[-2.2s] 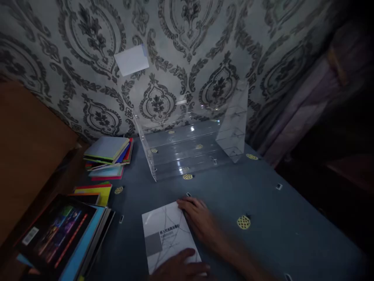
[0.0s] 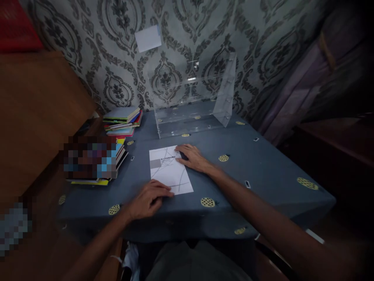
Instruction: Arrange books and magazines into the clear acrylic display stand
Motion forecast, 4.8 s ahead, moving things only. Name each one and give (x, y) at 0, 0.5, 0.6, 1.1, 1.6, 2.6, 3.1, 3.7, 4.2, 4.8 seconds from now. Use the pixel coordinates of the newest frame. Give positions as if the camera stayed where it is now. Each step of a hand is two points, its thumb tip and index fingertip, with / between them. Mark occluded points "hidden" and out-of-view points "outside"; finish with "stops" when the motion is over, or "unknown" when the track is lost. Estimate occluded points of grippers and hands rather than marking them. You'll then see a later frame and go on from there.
white booklet with grey stripe: (169, 169) (169, 169) (169, 169) (169, 169) (170, 170) (173, 173) (170, 149) (172, 171) stops
left hand: (159, 198)/(173, 196) (150, 188)/(156, 190) (150, 187)/(156, 190) (150, 184)/(155, 188) (153, 161)/(150, 150) (160, 164)/(159, 165) (158, 164)/(165, 161) (175, 168)/(172, 167) (158, 158)/(159, 152) (158, 158)/(159, 152)
right hand: (177, 159)/(174, 151) (176, 159)/(170, 152) (175, 159)/(168, 154) (181, 153)/(175, 149) (177, 156)/(174, 152) (177, 157)/(172, 151) (189, 135)/(182, 138) (183, 167)/(179, 166) (172, 164)/(166, 164) (199, 164)/(194, 164)

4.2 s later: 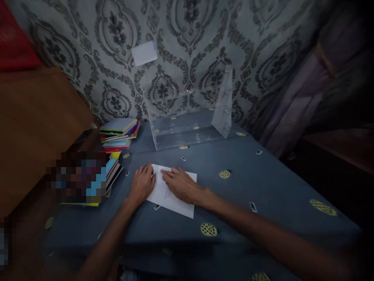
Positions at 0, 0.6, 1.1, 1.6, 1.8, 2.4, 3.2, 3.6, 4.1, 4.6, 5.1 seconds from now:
white booklet with grey stripe: (171, 192) (171, 189) (168, 185) (169, 187) (170, 188) (173, 193) (173, 162) (175, 146) (167, 150) (170, 148) (172, 149)
left hand: (154, 174)/(155, 168) (154, 174)/(156, 167) (183, 199)/(200, 201) (161, 197)/(173, 197) (156, 203)/(158, 186) (159, 206)/(165, 192) (151, 171)/(159, 171) (155, 152)/(165, 153) (164, 161)/(166, 160) (168, 164)/(167, 162) (173, 161)/(171, 158)
right hand: (169, 182)/(163, 182) (197, 183)/(192, 182) (199, 179)/(191, 178) (197, 181)/(191, 179) (196, 180)/(191, 179) (152, 167)/(146, 168) (187, 157)/(180, 163) (184, 157)/(181, 158) (182, 162)/(179, 162) (182, 159)/(178, 158) (191, 156)/(188, 156)

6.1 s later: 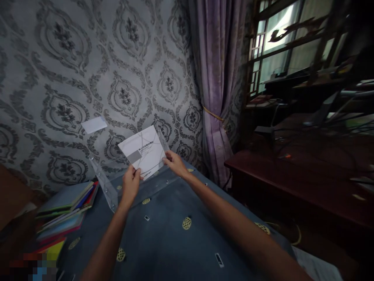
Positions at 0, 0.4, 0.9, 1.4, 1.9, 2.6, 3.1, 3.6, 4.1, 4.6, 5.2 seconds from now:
white booklet with grey stripe: (144, 153) (155, 159) (158, 165) (149, 144) (157, 152) stops
left hand: (141, 168)/(141, 165) (149, 173)/(150, 169) (149, 174)/(151, 172) (139, 152)/(141, 152) (147, 159)/(149, 158) (147, 160)/(145, 165) (147, 163)/(144, 164) (147, 160)/(150, 162) (147, 161)/(149, 163) (145, 158)/(142, 163) (145, 158)/(143, 161)
right hand: (163, 159)/(162, 158) (171, 164)/(172, 166) (171, 162)/(169, 163) (164, 139)/(162, 139) (169, 145)/(167, 145) (174, 151)/(170, 149) (168, 155)/(162, 151) (169, 148)/(165, 146) (171, 150)/(167, 149) (172, 152)/(167, 151) (171, 152)/(164, 148)

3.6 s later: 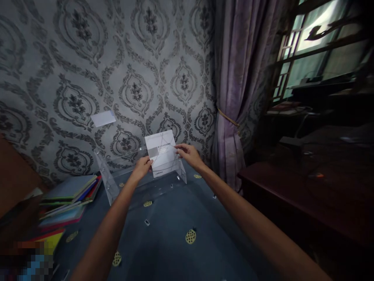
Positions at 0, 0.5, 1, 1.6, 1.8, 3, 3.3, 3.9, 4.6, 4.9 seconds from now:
black and red picture book: (19, 261) (19, 261) (19, 261) (19, 261) (19, 261) (19, 261) (19, 261) (19, 261) (19, 261) outside
left hand: (153, 161)/(156, 163) (153, 162)/(154, 165) (151, 159)/(147, 163) (150, 159)/(148, 161) (150, 158)/(148, 159) (151, 157)/(153, 163) (152, 158)/(152, 163) (147, 166)/(147, 164) (87, 232)/(92, 229) (24, 268)/(3, 266)
right hand: (178, 150)/(173, 148) (179, 154)/(175, 152) (180, 155)/(175, 153) (178, 155)/(171, 150) (179, 156)/(172, 151) (178, 158)/(172, 152) (179, 158)/(172, 152) (182, 159)/(175, 155) (160, 213)/(156, 211) (158, 213)/(156, 211)

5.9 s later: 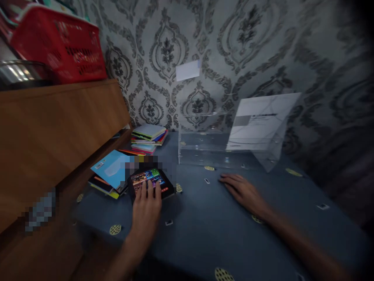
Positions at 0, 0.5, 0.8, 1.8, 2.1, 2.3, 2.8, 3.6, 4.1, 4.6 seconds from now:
black and red picture book: (150, 184) (221, 211) (229, 214) (224, 204) (225, 205) (225, 205) (227, 208) (229, 208) (237, 219) (228, 215)
left hand: (152, 197)/(158, 183) (233, 254)/(226, 222) (224, 221)/(223, 207) (189, 186)/(189, 179) (190, 186)/(190, 178) (189, 185)/(190, 178) (181, 190)/(188, 182) (186, 194)/(189, 185) (196, 208)/(205, 202) (207, 259)/(220, 235)
right hand: (225, 184)/(218, 182) (228, 183)/(218, 180) (214, 187)/(204, 181) (202, 188)/(193, 181) (213, 186)/(205, 178) (215, 187)/(207, 179) (214, 187)/(206, 180) (242, 228)/(226, 216) (254, 252)/(236, 242) (249, 256)/(233, 241)

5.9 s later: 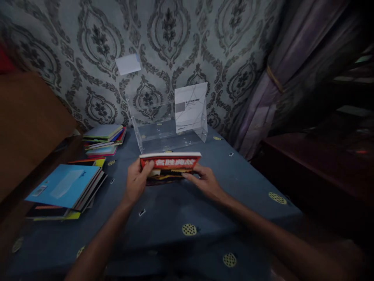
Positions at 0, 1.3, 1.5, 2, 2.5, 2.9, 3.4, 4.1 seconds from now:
black and red picture book: (169, 167) (170, 178) (170, 178) (170, 178) (171, 178) (169, 177) (170, 174) (171, 174)
left hand: (153, 159)/(155, 161) (150, 166)/(148, 153) (150, 166)/(147, 153) (150, 166)/(149, 154) (156, 166)/(163, 156) (168, 167)/(181, 159) (190, 196)/(190, 182) (185, 190)/(187, 190)
right hand: (182, 173)/(179, 171) (153, 170)/(152, 170) (154, 169)/(150, 166) (176, 158)/(173, 157) (177, 154)/(176, 157) (178, 153)/(178, 157) (180, 152)/(180, 156) (181, 151)/(180, 155)

